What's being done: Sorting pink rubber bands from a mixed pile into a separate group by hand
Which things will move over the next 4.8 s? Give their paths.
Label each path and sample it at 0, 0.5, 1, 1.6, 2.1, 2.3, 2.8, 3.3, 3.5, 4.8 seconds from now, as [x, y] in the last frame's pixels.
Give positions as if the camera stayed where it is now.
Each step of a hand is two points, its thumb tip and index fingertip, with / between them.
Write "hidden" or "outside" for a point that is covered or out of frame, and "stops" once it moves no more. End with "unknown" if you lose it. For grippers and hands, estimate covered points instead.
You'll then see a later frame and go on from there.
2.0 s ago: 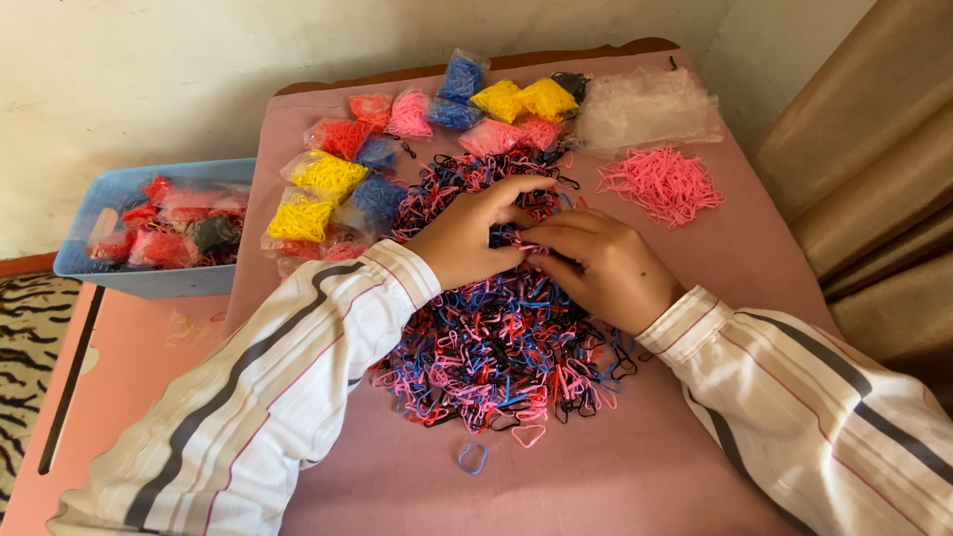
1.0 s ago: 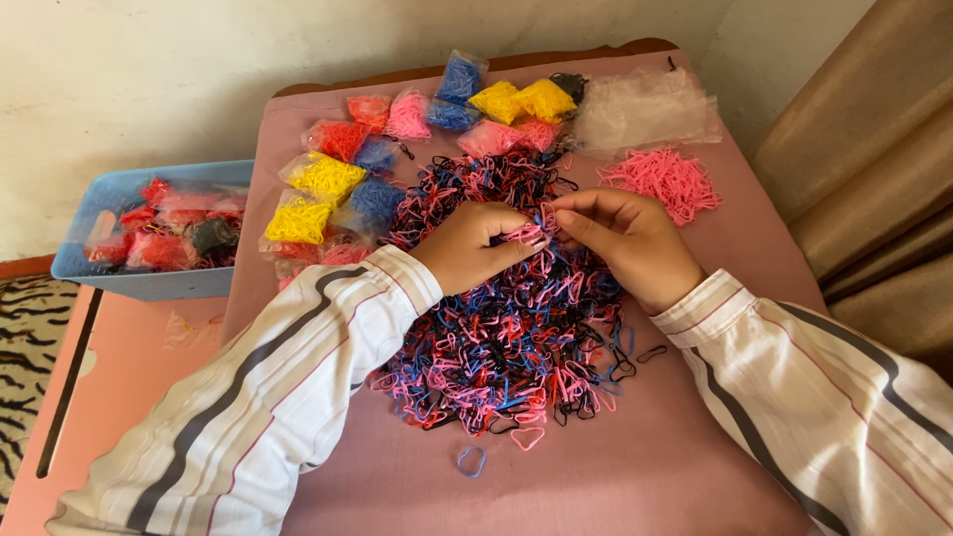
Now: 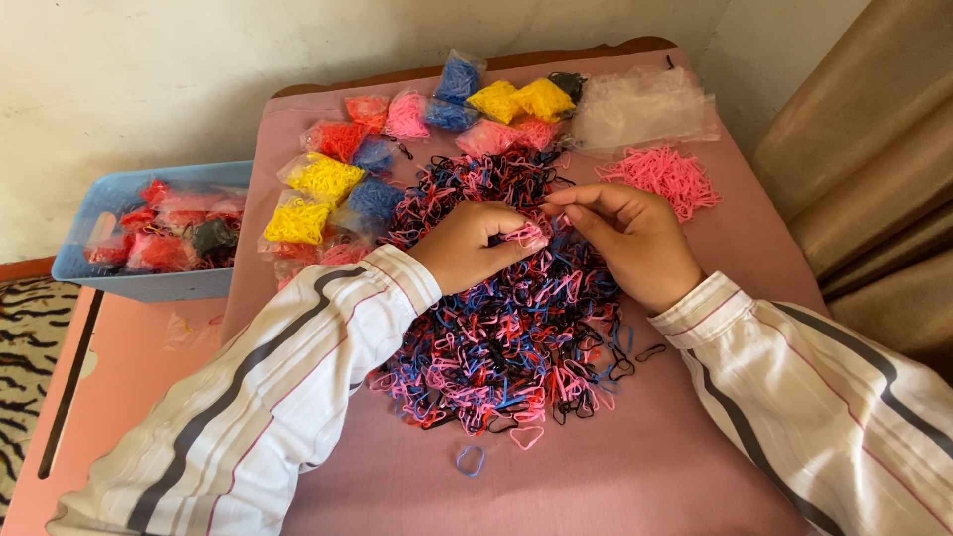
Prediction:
small clump of mixed rubber bands: [527, 234] [527, 236] [518, 241] [530, 228] [522, 237] [522, 237] [515, 240] [513, 247] [513, 250] hidden
left hand: [543, 235]/[517, 261] [542, 237]/[511, 262] [537, 246]/[510, 261] [547, 238]/[529, 258] [545, 241]/[534, 256] [544, 243]/[538, 253] [535, 250]/[523, 259] [534, 261]/[542, 225] [535, 264]/[538, 220] [539, 251]/[514, 261]
right hand: [569, 209]/[551, 193] [562, 218]/[547, 203] [534, 237]/[530, 232] [563, 218]/[559, 207] [657, 162]/[665, 139] [659, 166]/[670, 122] [535, 241]/[533, 227] [535, 249]/[522, 249] [536, 256]/[527, 255] [681, 135]/[672, 127]

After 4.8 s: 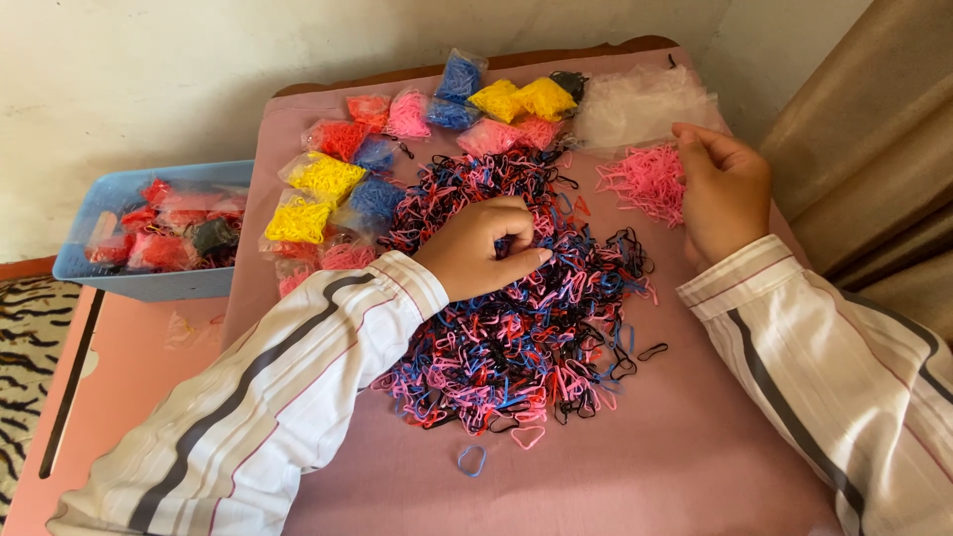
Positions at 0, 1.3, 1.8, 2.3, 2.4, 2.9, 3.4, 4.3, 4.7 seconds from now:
tangled handful of mixed rubber bands: hidden hidden [498, 328] [536, 235] [537, 234] [535, 230] [537, 232] [529, 243] [527, 239]
left hand: [541, 250]/[516, 259] [525, 247]/[544, 240] [507, 246]/[541, 255] [547, 254]/[560, 193] [540, 247]/[559, 185] [527, 226]/[548, 206] [523, 233]/[542, 206] [509, 232]/[528, 234] [542, 257]/[536, 227]
right hand: [683, 134]/[674, 126] [477, 444]/[416, 420] [506, 307]/[471, 307] [541, 230]/[538, 210] [539, 231]/[539, 206] [554, 218]/[565, 203] [582, 208]/[560, 195] [542, 272]/[558, 234] [559, 239]/[546, 224]

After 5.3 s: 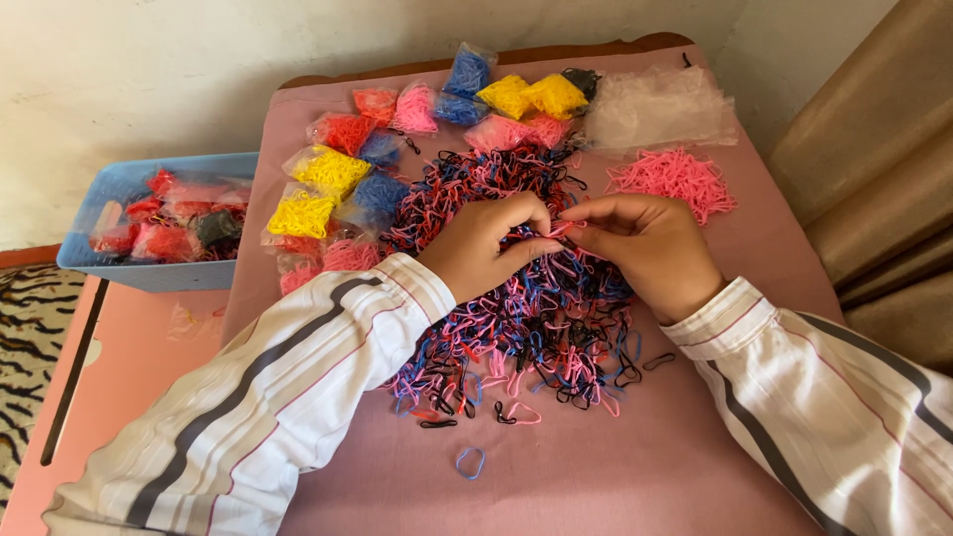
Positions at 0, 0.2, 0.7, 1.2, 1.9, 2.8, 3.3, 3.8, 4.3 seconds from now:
small bunch of pink rubber bands: [563, 229] [564, 220] [564, 228] [575, 222] [573, 219] [571, 218] [584, 208] [573, 216] [585, 205]
left hand: [556, 244]/[545, 233] [553, 233]/[536, 231] [562, 251]/[539, 240] [555, 245]/[531, 252] [552, 243]/[542, 262] [545, 225]/[543, 243] [555, 252]/[546, 245] [551, 247]/[556, 255] [544, 246]/[539, 250]
right hand: [566, 233]/[564, 211] [577, 221]/[576, 202] [560, 236]/[560, 214] [573, 219]/[575, 196] [570, 214]/[573, 195] [566, 217]/[570, 199] [580, 207]/[583, 188] [570, 216]/[573, 198] [579, 206]/[584, 187]

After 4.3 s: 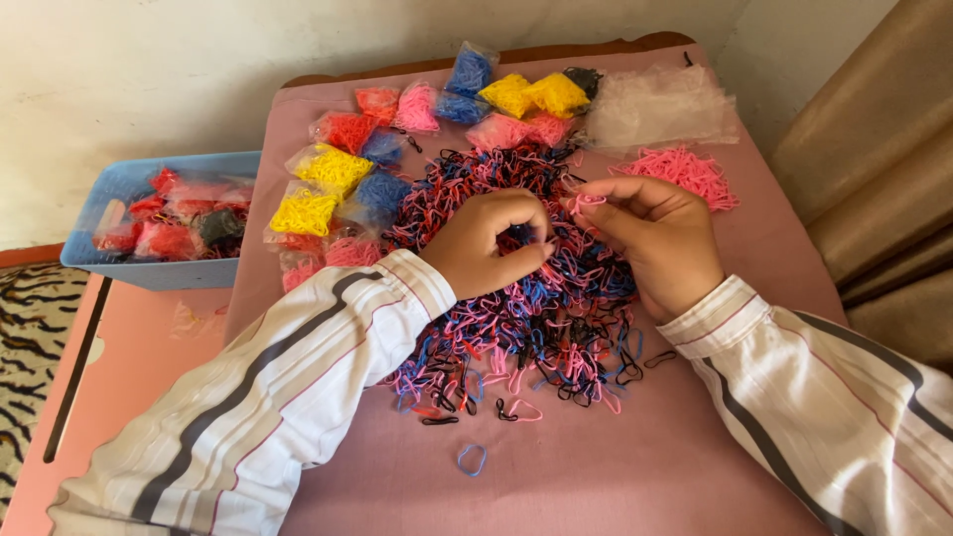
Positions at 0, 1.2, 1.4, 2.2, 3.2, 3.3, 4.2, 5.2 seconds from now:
small bunch of pink rubber bands: [587, 204] [572, 222] [577, 212] [697, 148] hidden hidden hidden hidden
left hand: [545, 244]/[541, 249] [578, 252]/[576, 255] [576, 250]/[571, 253] [527, 190]/[524, 197] [515, 187]/[510, 194] [514, 191]/[509, 198] [553, 235]/[563, 222] [555, 233]/[556, 232]
right hand: [581, 205]/[586, 186] [556, 227]/[555, 211] [567, 217]/[569, 200] [696, 149]/[722, 116] [589, 252]/[570, 229] [575, 250]/[562, 217] [579, 219]/[576, 201] [573, 220]/[558, 211]

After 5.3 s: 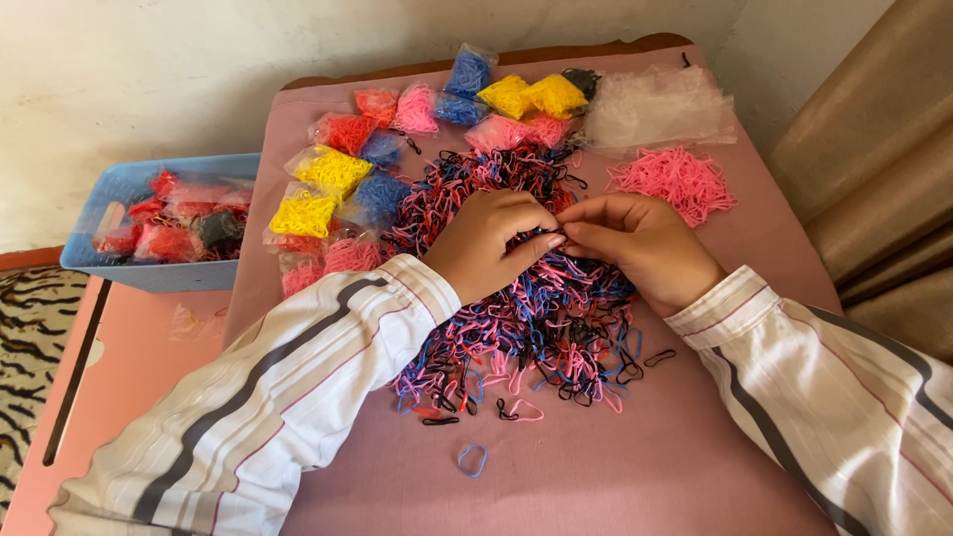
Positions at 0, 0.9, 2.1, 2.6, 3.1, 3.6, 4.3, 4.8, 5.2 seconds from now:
small bunch of pink rubber bands: [572, 224] [602, 220] [589, 219] [625, 208] [615, 220] [585, 237] [556, 238] [572, 217] [567, 223]
left hand: [558, 234]/[561, 232] [561, 252]/[577, 247] [553, 241]/[553, 241] [527, 245]/[586, 244] [523, 295]/[566, 275] [532, 277]/[555, 257] [556, 267]/[557, 236] [559, 238]/[547, 261] [561, 242]/[555, 247]
right hand: [568, 232]/[559, 217] [604, 197]/[586, 194] [586, 213]/[587, 207] [620, 178]/[623, 177] [603, 200]/[598, 193] [569, 258]/[558, 239] [554, 250]/[549, 231] [574, 222]/[569, 204] [567, 229]/[563, 209]

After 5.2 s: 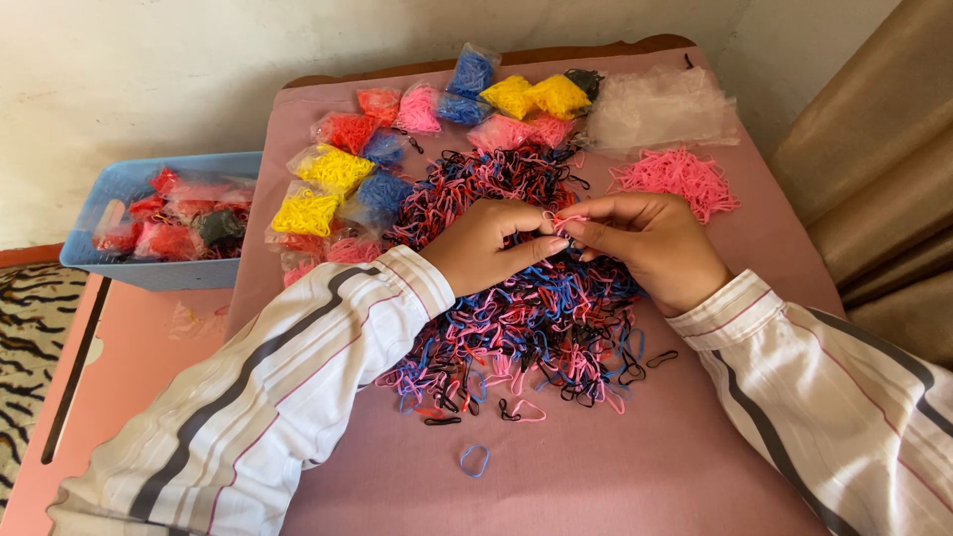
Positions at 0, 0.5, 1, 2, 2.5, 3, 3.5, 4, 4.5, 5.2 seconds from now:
small bunch of pink rubber bands: [567, 223] [573, 215] [653, 157] hidden hidden hidden hidden hidden hidden hidden
tangled handful of blue, pink and black rubber bands: hidden hidden hidden hidden hidden [487, 339] [543, 226] stops
left hand: [562, 242]/[556, 247] [551, 228]/[558, 226] [547, 231]/[532, 256] [509, 227]/[546, 234] [531, 214]/[556, 216] [538, 210]/[557, 211] [552, 256]/[567, 193] [544, 231]/[559, 202] [539, 234]/[562, 197] [545, 243]/[567, 171]
right hand: [568, 229]/[564, 209] [576, 218]/[573, 204] [657, 154]/[655, 141] [571, 281]/[551, 267] [493, 380]/[456, 339] [509, 354]/[488, 346] [551, 230]/[551, 208] [584, 205]/[574, 202] [571, 231]/[565, 197] [566, 225]/[567, 211]

